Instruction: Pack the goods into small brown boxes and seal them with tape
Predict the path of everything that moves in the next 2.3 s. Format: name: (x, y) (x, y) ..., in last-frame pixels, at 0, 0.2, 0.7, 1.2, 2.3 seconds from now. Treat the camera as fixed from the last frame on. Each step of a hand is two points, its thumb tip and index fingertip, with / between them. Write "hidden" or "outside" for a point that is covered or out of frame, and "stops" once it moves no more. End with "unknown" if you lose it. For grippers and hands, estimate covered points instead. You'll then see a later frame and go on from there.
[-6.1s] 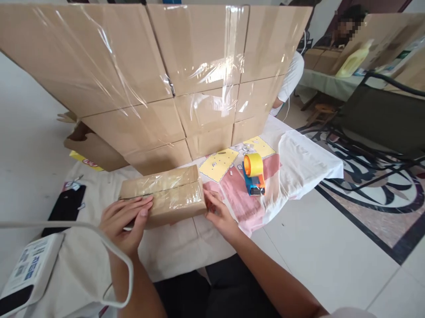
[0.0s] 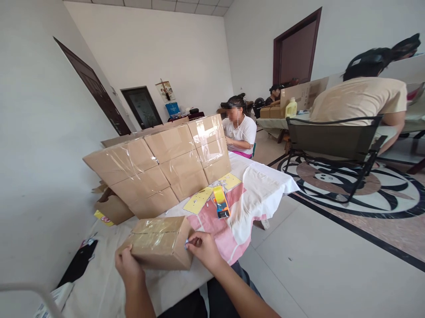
taped small brown box: (159, 242) (160, 241) (169, 232) (263, 167) hidden
left hand: (130, 245)/(129, 245) (130, 245)/(130, 245) (131, 247)/(138, 243) (157, 240)/(158, 241) (165, 234)/(167, 234)
right hand: (187, 246)/(187, 242) (191, 240)/(196, 224) (188, 252)/(205, 208) (258, 182)/(283, 168) unknown

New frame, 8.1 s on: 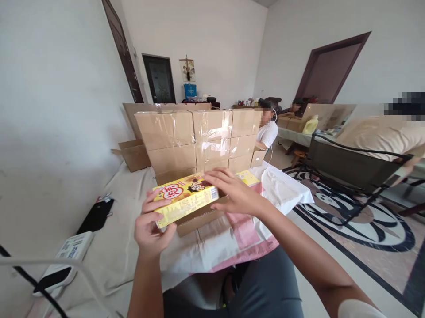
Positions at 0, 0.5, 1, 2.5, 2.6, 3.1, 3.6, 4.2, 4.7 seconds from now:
small brown box with flaps: (196, 215) (196, 207) (198, 207) (200, 200) (201, 200) (207, 192) (206, 198) stops
yellow snack carton: (186, 197) (203, 192) (197, 202) (205, 191) (205, 191) (205, 191) (205, 191) (205, 191) hidden
left hand: (176, 216)/(162, 219) (168, 202)/(164, 183) (170, 208)/(171, 185) (174, 202)/(172, 192) (174, 202)/(174, 194) (184, 201)/(173, 186) (179, 212)/(177, 198) (181, 206)/(171, 183) (203, 205)/(197, 191)
right hand: (210, 204)/(200, 176) (220, 190)/(215, 183) (210, 204)/(204, 195) (224, 182)/(220, 181) (224, 182)/(220, 181) (225, 184)/(219, 183) (225, 196)/(220, 184) (225, 191)/(222, 179) (224, 191)/(219, 184)

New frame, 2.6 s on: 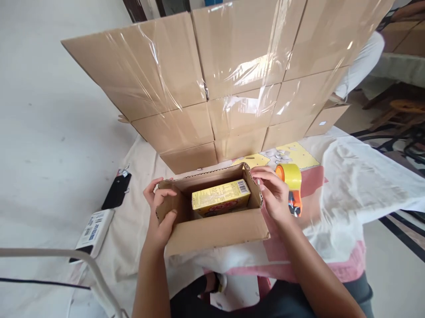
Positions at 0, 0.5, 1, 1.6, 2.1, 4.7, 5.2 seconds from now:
small brown box with flaps: (212, 212) (225, 201) (224, 209) (222, 208) (222, 199) (226, 209) (228, 210)
tape dispenser with yellow roll: (290, 187) (290, 187) (290, 187) (290, 187) (290, 187) (290, 187) (293, 196)
left hand: (175, 206)/(175, 194) (185, 210)/(170, 185) (180, 227)/(181, 197) (185, 211)/(168, 179) (219, 212)/(211, 187) unknown
right hand: (258, 183)/(250, 177) (259, 185)/(247, 180) (256, 208)/(250, 183) (257, 197)/(253, 173) (256, 198)/(248, 181) (248, 200)/(248, 185) (286, 173)/(290, 172)

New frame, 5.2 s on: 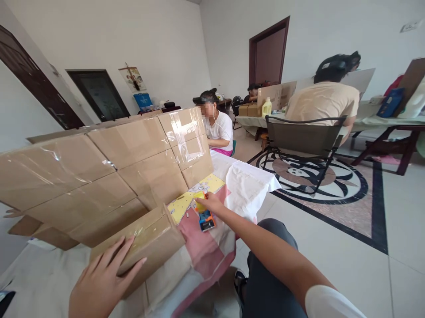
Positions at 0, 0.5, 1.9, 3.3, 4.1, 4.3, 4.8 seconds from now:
tape dispenser with yellow roll: (204, 213) (198, 211) (214, 206) (216, 211) (216, 214) stops
right hand: (195, 198)/(201, 196) (193, 209)/(200, 211) (217, 189)/(220, 203) (213, 202)/(215, 210) (212, 203)/(217, 211) (211, 204)/(218, 211) (211, 207)/(215, 215)

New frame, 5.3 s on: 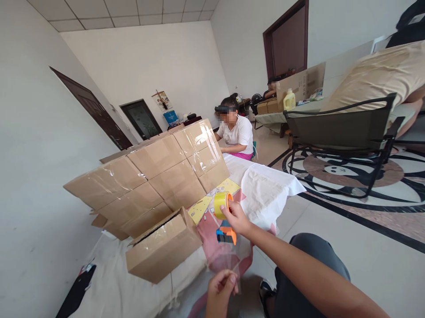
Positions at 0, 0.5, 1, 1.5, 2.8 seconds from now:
tape dispenser with yellow roll: (224, 217) (225, 216) (228, 211) (230, 203) (230, 211)
left hand: (233, 272)/(237, 281) (231, 276)/(234, 272) (223, 249)/(213, 235) (232, 230)/(222, 219) (230, 237)/(224, 244)
right hand: (221, 205)/(226, 214) (221, 204)/(228, 213) (224, 202)/(229, 210) (227, 194)/(235, 203) (227, 197)/(236, 208)

